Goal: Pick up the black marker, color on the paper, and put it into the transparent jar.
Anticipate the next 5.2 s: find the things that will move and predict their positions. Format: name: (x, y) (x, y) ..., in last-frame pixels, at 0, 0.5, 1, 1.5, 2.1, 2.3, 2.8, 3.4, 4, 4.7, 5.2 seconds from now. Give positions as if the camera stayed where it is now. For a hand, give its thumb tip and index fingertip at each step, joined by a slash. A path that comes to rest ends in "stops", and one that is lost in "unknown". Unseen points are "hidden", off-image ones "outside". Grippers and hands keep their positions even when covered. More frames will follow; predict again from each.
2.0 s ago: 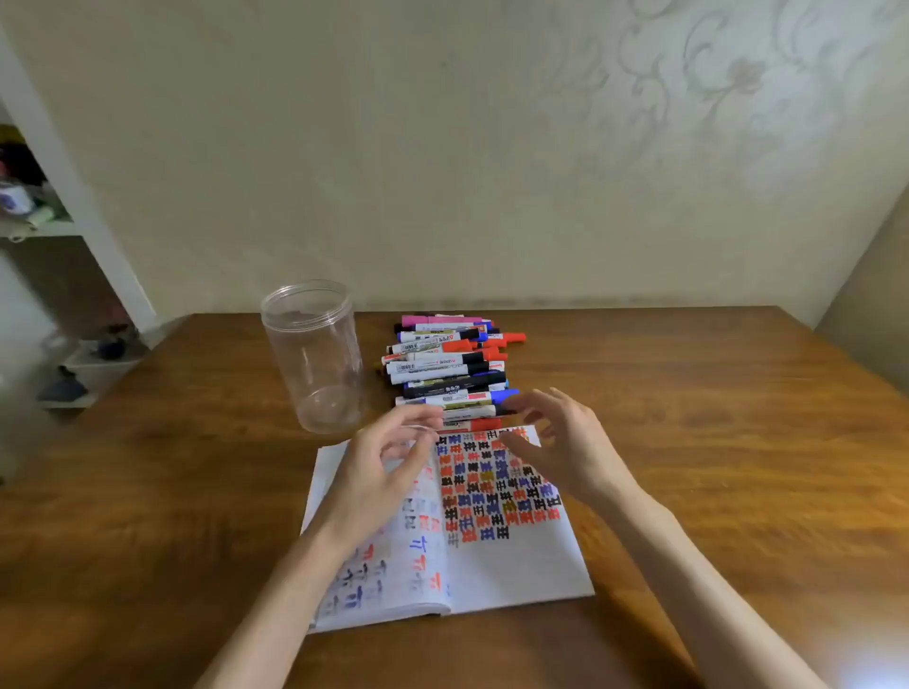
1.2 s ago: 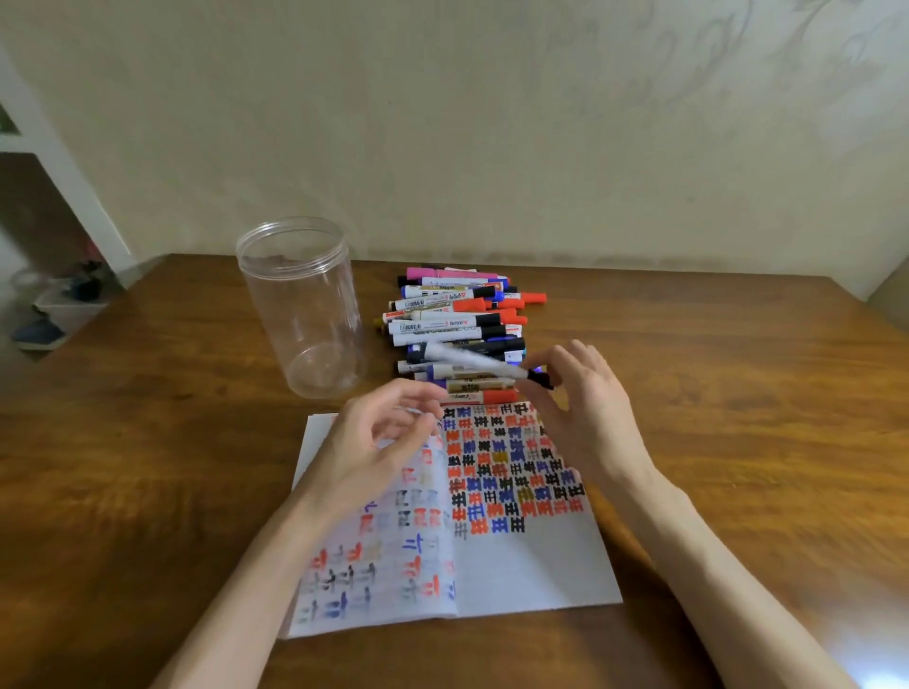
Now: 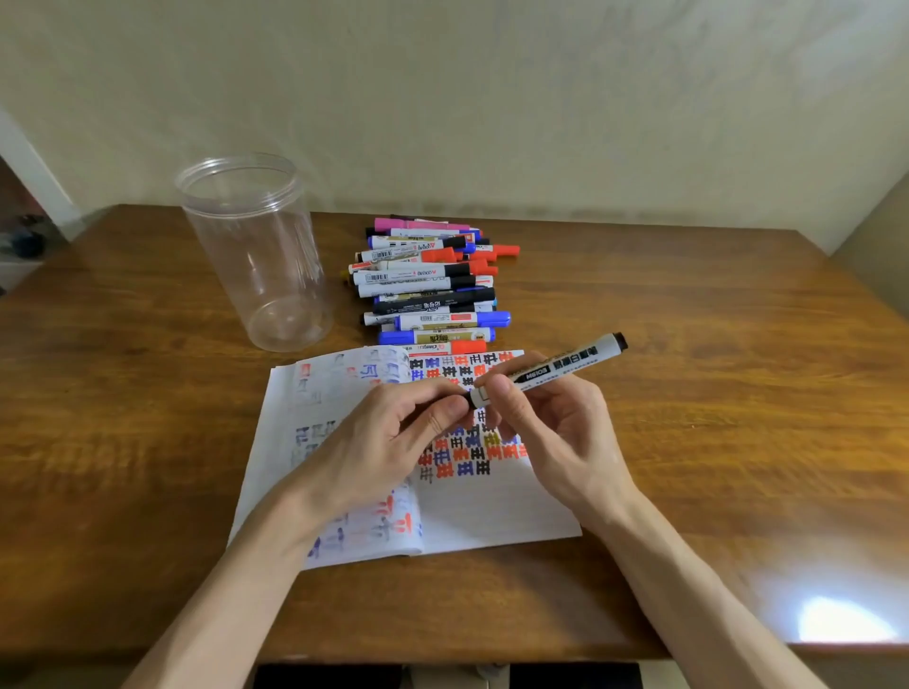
black-capped whiteboard marker: (543, 372) (531, 381) (550, 370) (571, 400) (575, 417) (571, 421) (571, 421) (571, 422) (573, 421) stops
left hand: (463, 406)/(485, 411) (471, 416)/(469, 419) (444, 399)/(455, 428) (450, 385)/(457, 386) (456, 431)/(454, 417) (456, 432)/(454, 418) (455, 431)/(453, 419) (454, 424)/(449, 415) (455, 430)/(453, 415) (452, 431)/(449, 404) (457, 442)/(466, 404)
right hand: (495, 382)/(486, 409) (492, 372)/(500, 431) (524, 358)/(514, 392) (523, 403)/(524, 423) (511, 429)/(524, 448) (509, 432)/(523, 450) (507, 433)/(525, 452) (509, 432)/(522, 449) (511, 437)/(524, 452) (516, 440)/(531, 457) (516, 426)/(529, 418)

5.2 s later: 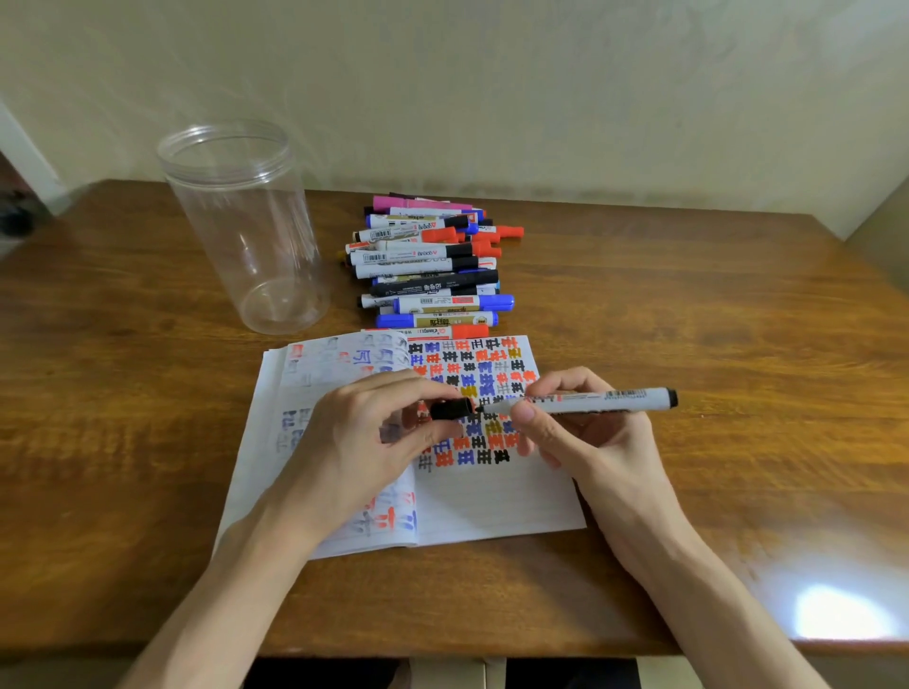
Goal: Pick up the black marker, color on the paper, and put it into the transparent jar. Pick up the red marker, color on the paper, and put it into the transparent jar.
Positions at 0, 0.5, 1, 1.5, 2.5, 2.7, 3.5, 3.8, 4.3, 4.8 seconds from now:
black-capped whiteboard marker: (582, 402) (533, 409) (503, 384) (495, 396) (167, 45) (227, 157) (252, 254) stops
red-capped whiteboard marker: (429, 332) (429, 332) (429, 332) (429, 332) (429, 332) (429, 332) (429, 332) (429, 332) (437, 329) (436, 315)
left hand: (458, 429)/(467, 390) (459, 430)/(467, 396) (435, 399)/(443, 377) (429, 399)/(437, 375) outside (208, 87)/(185, 55) (204, 136)/(184, 115) (334, 262)/(327, 239) (398, 336)/(408, 320) (406, 336)/(399, 314)
right hand: (520, 414)/(534, 406) (521, 395)/(499, 397) (505, 392)/(506, 383) (497, 405)/(498, 399) (433, 310)/(425, 277) (435, 314)/(428, 284) (473, 315)/(469, 288) (485, 313)/(499, 296) (466, 337)/(478, 320) (487, 316)/(487, 303)

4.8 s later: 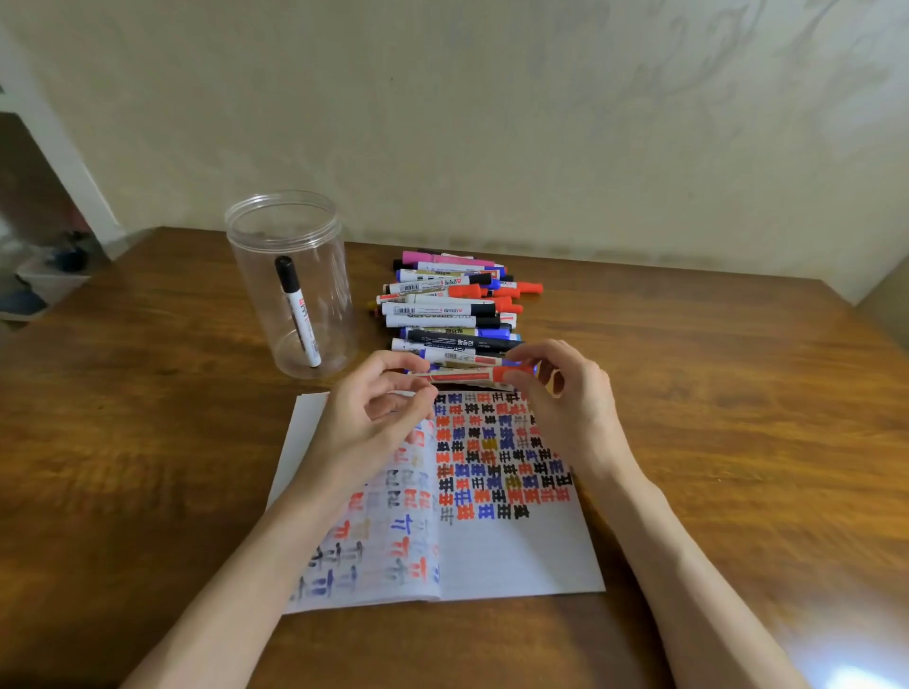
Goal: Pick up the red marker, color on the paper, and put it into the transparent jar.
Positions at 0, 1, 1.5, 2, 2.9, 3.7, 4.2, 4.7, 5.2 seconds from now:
red-capped whiteboard marker: (466, 375) (579, 429) (586, 437) (591, 447) (599, 443) (611, 473) (606, 475) (610, 474) (613, 472)
left hand: (434, 391)/(429, 369) (522, 463)/(511, 482) (538, 466)/(518, 492) (528, 477)/(505, 502) (527, 459)/(534, 481) (466, 445)/(476, 431) (469, 452)/(475, 430) (469, 452)/(475, 432) (473, 467)/(476, 428)
right hand: (509, 372)/(509, 360) (571, 411)/(556, 440) (587, 416)/(561, 452) (565, 435)/(549, 459) (572, 428)/(561, 452) (559, 473)/(566, 487) (557, 477)/(566, 494) (558, 475)/(570, 492) (565, 471)/(575, 492)

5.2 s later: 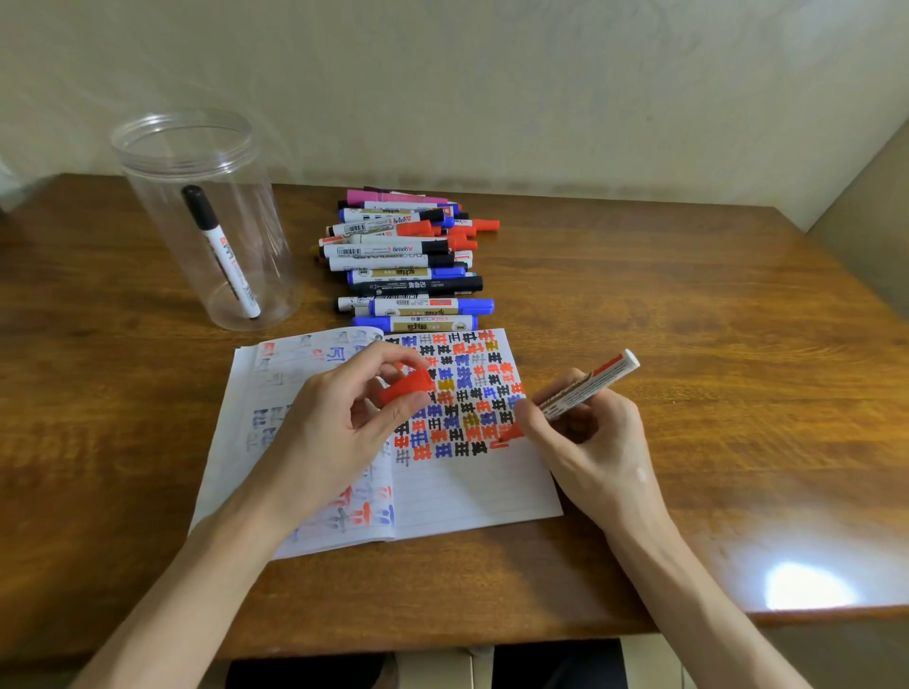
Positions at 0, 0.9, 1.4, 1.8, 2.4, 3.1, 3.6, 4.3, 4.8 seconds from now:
red-capped whiteboard marker: (568, 398) (565, 401) (573, 395) (578, 396) (559, 372) (486, 389) (460, 371) (447, 356) (198, 136)
left hand: (425, 404)/(427, 365) (429, 406)/(426, 371) (429, 397)/(439, 371) (418, 402)/(436, 365) (434, 413)/(435, 383) (423, 400)/(425, 376) (403, 389)/(405, 373) (399, 371)/(401, 355) (190, 106)/(187, 80)
right hand: (522, 403)/(533, 422) (517, 409)/(528, 427) (524, 402)/(530, 415) (529, 404)/(536, 422) (514, 374)/(516, 380) (516, 363)/(490, 363) (483, 376)/(474, 362) (467, 365)/(459, 352) (400, 295)/(410, 234)

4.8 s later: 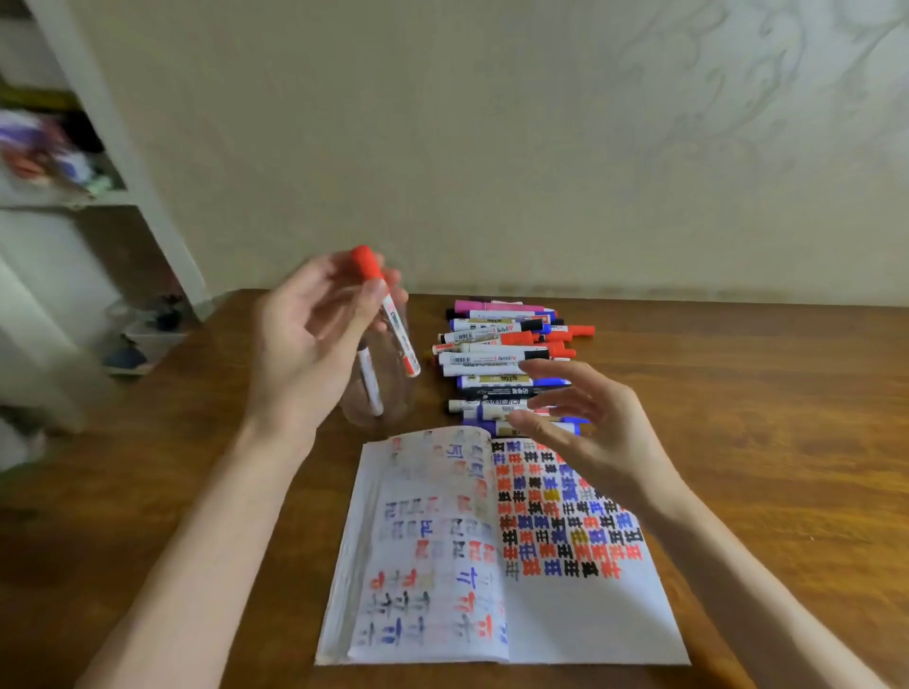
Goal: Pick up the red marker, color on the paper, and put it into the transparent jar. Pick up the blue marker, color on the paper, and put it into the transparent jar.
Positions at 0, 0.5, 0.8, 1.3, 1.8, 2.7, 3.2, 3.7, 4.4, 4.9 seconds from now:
red-capped whiteboard marker: (389, 311) (355, 294) (367, 324) (385, 368) stops
blue-capped whiteboard marker: (518, 413) (518, 413) (518, 413) (518, 413) (535, 412) (603, 453) (619, 455) (685, 449) (709, 525) (703, 524)
left hand: (379, 283)/(376, 263) (341, 256)/(325, 234) (361, 283)/(347, 251) (367, 280)/(353, 268) (432, 385)/(417, 360) (569, 483)/(569, 456) (561, 472)/(556, 505) (507, 441)/(521, 455) (529, 472)/(536, 452) (531, 476)/(536, 455)
right hand: (518, 417)/(524, 358) (498, 411)/(502, 372) (508, 414)/(510, 373) (540, 422)/(542, 385) (564, 418)/(565, 396) (586, 451)/(581, 490) (593, 454)/(588, 478) (651, 452)/(639, 455) (663, 526)/(666, 551) (660, 532)/(662, 555)

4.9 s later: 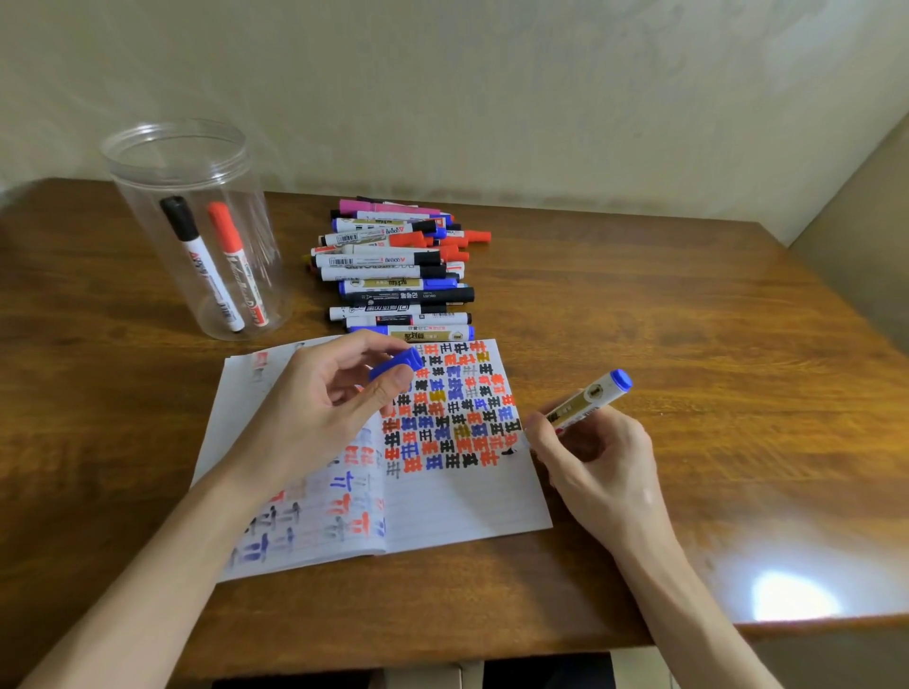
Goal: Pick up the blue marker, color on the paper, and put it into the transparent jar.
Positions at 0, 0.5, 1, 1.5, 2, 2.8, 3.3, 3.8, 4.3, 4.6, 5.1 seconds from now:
blue-capped whiteboard marker: (574, 408) (571, 412) (575, 410) (579, 408) (580, 407) (583, 397) (529, 317) (484, 344) (458, 350) (452, 360) (446, 364)
left hand: (408, 373)/(415, 351) (408, 375)/(415, 353) (408, 374)/(413, 351) (403, 369)/(411, 349) (405, 370)/(412, 352) (408, 382)/(416, 348) (409, 384)/(409, 349) (413, 385)/(413, 353) (394, 368)/(409, 337) stops
right hand: (535, 418)/(536, 438) (532, 421)/(533, 440) (533, 418)/(533, 433) (540, 414)/(539, 429) (542, 417)/(542, 432) (543, 402)/(543, 415) (494, 324)/(489, 331) (456, 346)/(461, 344) (479, 336)/(457, 337) (469, 358)/(466, 363) (458, 366)/(456, 367)

